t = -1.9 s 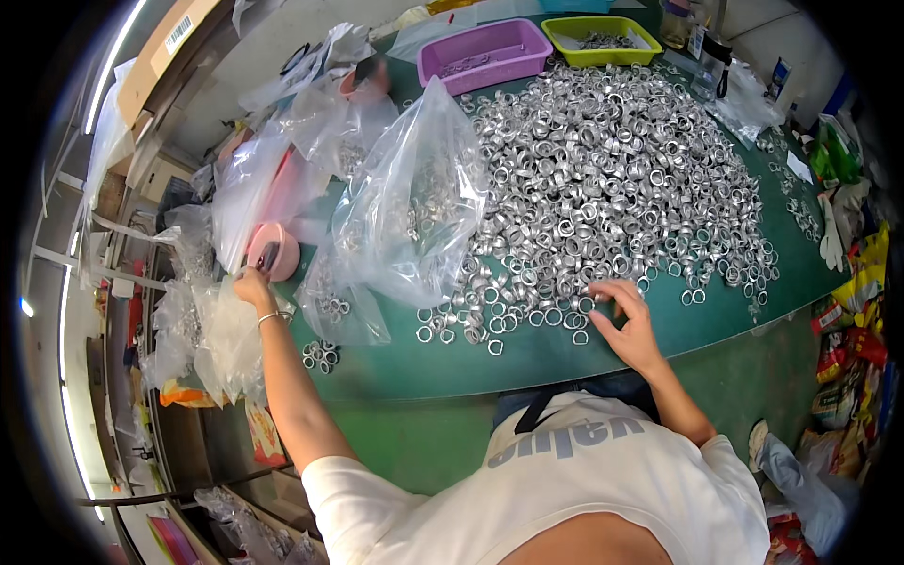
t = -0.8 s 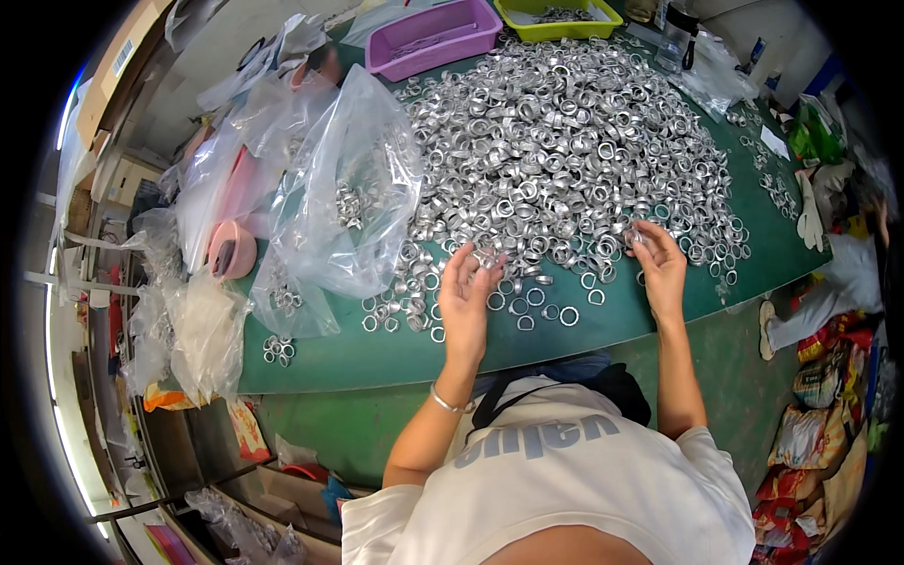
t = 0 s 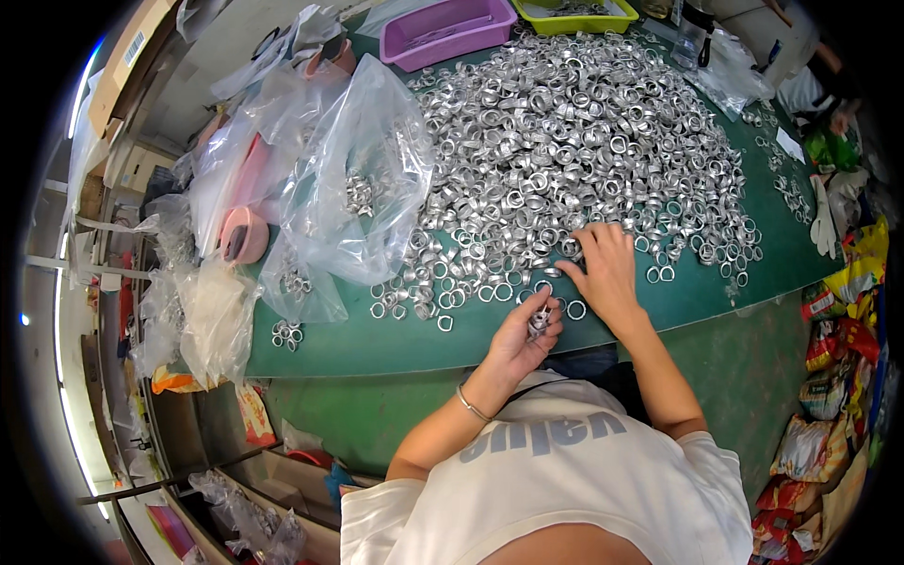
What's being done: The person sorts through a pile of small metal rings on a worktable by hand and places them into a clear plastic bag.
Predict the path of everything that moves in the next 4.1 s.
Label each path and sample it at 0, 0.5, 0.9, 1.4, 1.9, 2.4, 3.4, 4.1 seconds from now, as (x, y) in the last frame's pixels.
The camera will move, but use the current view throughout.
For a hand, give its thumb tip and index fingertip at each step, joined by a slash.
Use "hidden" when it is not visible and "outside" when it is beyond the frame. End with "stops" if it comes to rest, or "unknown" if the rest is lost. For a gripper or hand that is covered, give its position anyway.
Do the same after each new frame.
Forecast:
handful of small metal rings: (538, 321) (540, 301) (533, 313) (526, 292) (529, 297) (521, 300) hidden hidden
left hand: (543, 294)/(553, 300) (522, 283)/(542, 271) (528, 291)/(537, 272) (521, 272)/(533, 267) (521, 277)/(541, 270) (514, 281)/(528, 278) (339, 173)/(332, 172) (563, 170)/(568, 151)
right hand: (569, 258)/(576, 236) (561, 288)/(562, 268) (569, 193)/(575, 188) (576, 201)/(580, 176) (573, 197)/(575, 183) (572, 196)/(577, 191) (562, 291)/(559, 285) (599, 170)/(602, 158)

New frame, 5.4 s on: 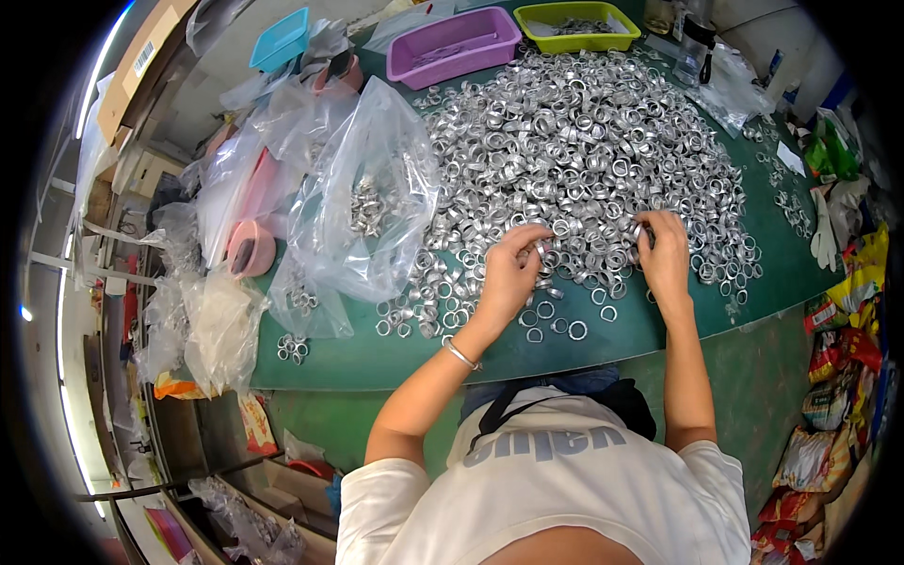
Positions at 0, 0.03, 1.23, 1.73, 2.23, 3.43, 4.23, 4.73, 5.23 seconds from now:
handful of small metal rings: hidden hidden hidden hidden hidden hidden (566, 267) (616, 242) (638, 265)
left hand: (535, 252)/(546, 230) (533, 249)/(544, 225) (535, 221)/(538, 194) (524, 237)/(531, 219) (519, 187)/(507, 166) (499, 259)/(519, 266) (534, 266)/(544, 260) (491, 216)/(487, 210) (502, 201)/(495, 190)
right hand: (643, 232)/(641, 220) (644, 231)/(641, 216) (578, 200)/(579, 176) (585, 233)/(589, 226) (654, 199)/(646, 195) (543, 197)/(547, 189) (556, 268)/(552, 263) (628, 215)/(614, 230) (625, 232)/(621, 246)

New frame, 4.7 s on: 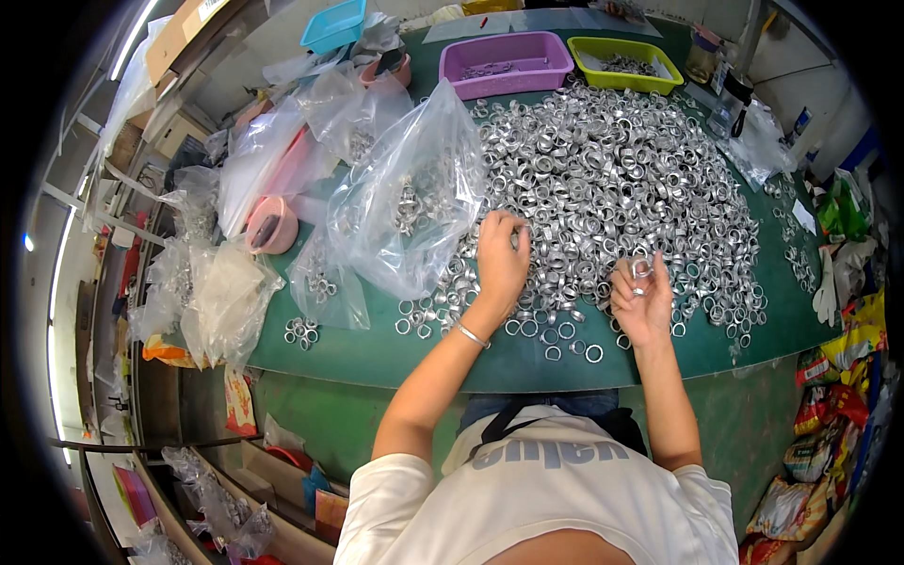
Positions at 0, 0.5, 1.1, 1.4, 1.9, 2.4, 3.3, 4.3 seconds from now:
handful of small metal rings: (640, 275) (657, 299) (636, 262) (666, 264) (620, 284) (593, 295) (620, 295) (658, 324)
left hand: (526, 234)/(523, 227) (537, 221)/(531, 210) (534, 252)/(536, 239) (551, 271)/(548, 252) (502, 266)/(506, 276) (531, 284)/(532, 281) (509, 276)/(504, 262) (577, 323)/(588, 300)
right hand: (654, 251)/(640, 264) (649, 267)/(644, 280) (629, 255)/(636, 254) (653, 254)/(659, 252) (602, 276)/(602, 272) (575, 295)/(574, 284) (602, 287)/(600, 281) (659, 297)/(651, 306)

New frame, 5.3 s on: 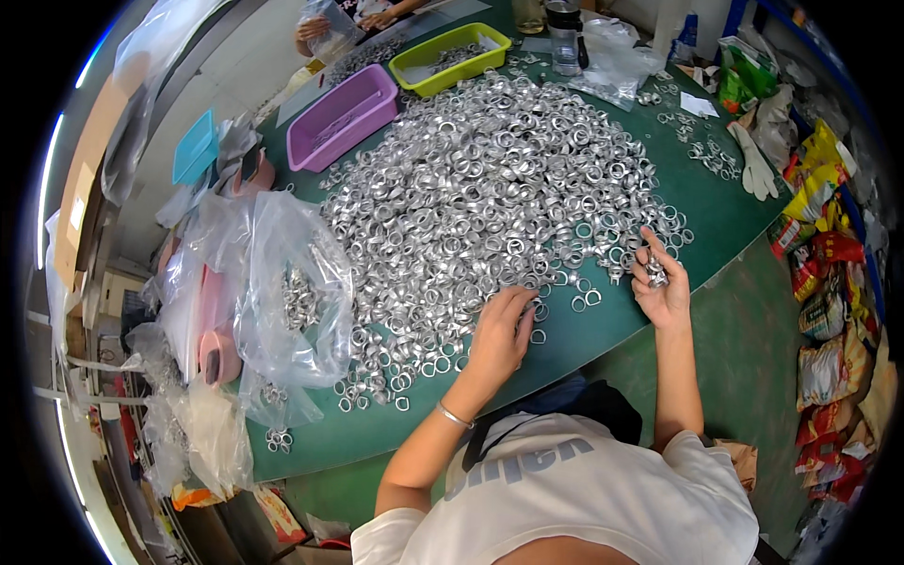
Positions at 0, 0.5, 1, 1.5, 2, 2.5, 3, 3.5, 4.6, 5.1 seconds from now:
handful of small metal rings: (655, 271) (670, 277) (642, 274) (632, 265) (631, 280) (607, 259) (587, 234) (573, 231) (585, 256) (601, 263)
left hand: (533, 312)/(535, 292) (604, 254)/(609, 239) (616, 277)/(621, 252) (627, 272)/(640, 247) (618, 288)/(629, 268) (596, 263)/(597, 248) (579, 229)/(572, 216) (559, 222)/(557, 213) (576, 257)/(580, 239) (591, 265)/(597, 245)
right hand: (655, 246)/(647, 240) (667, 257)/(663, 247) (634, 278)/(636, 256) (632, 266)/(628, 257) (627, 272)/(620, 258) (608, 270)/(606, 251) (589, 246)/(597, 235) (571, 249)/(577, 230) (582, 266)/(591, 243) (597, 269)/(603, 248)

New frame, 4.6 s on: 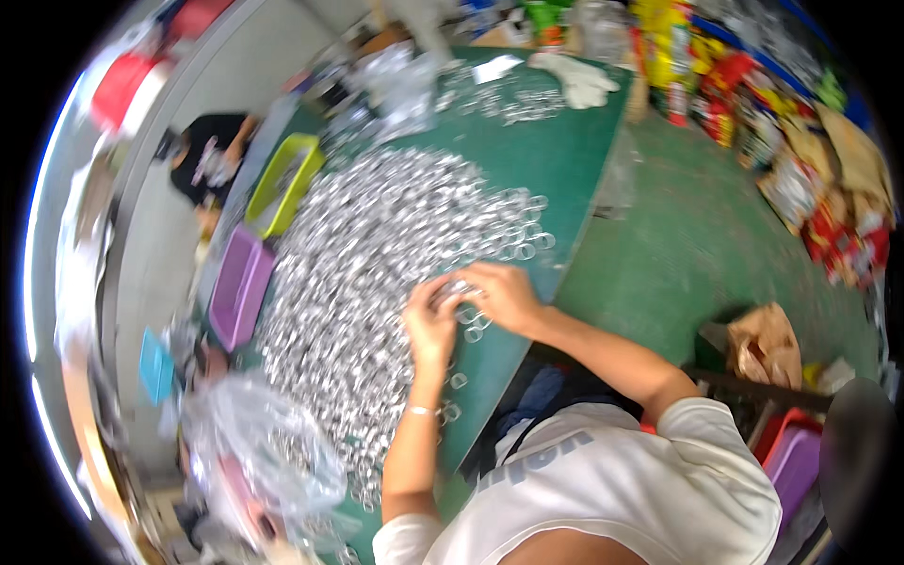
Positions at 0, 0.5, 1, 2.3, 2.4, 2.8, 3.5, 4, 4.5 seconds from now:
handful of small metal rings: (459, 290) (477, 286) (482, 281) (529, 190) (528, 192) (500, 245) (492, 259) (494, 253) (514, 235)
left hand: (453, 295)/(447, 279) (468, 294)/(460, 275) (461, 293)/(455, 271) (423, 274)/(441, 268) (420, 275)/(439, 270) (438, 268)/(442, 260) (466, 273)/(467, 259) (444, 283)/(436, 264) (457, 303)/(444, 288)
right hand: (462, 300)/(455, 277) (479, 291)/(470, 272) (490, 283)/(484, 267) (512, 167)/(514, 183) (518, 167)/(514, 182) (477, 237)/(465, 230) (476, 276)/(479, 266) (480, 263)/(481, 252) (494, 238)/(488, 224)

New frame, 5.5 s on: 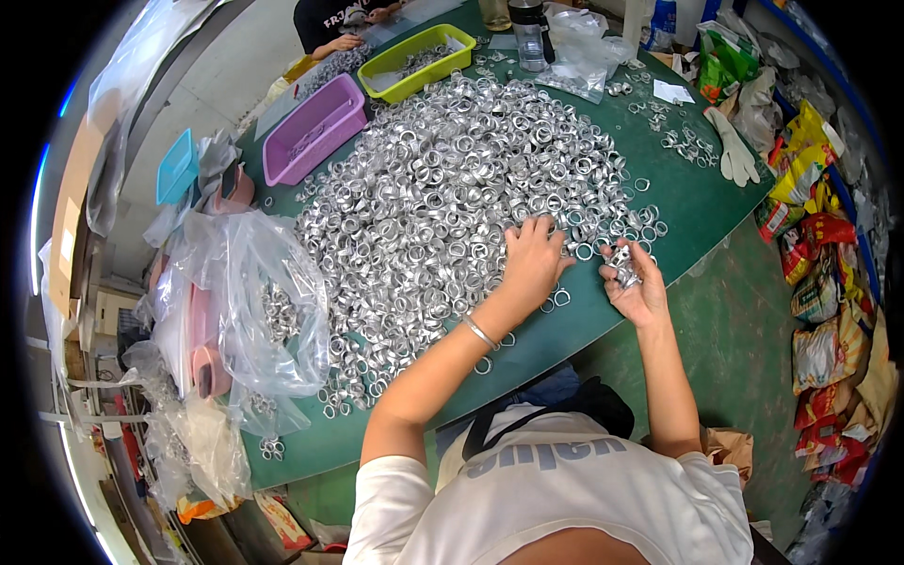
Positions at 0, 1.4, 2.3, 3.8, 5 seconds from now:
handful of small metal rings: (623, 267) (561, 313) (541, 303) (455, 356) hidden
left hand: (558, 254)/(558, 237) (550, 283)/(571, 272) (540, 274)/(557, 263) (423, 341)/(436, 312) (385, 338)/(379, 322)
right hand: (632, 244)/(619, 240) (548, 333)/(555, 301) (554, 258)/(571, 215) (599, 235)/(612, 221) (557, 253)/(559, 233)

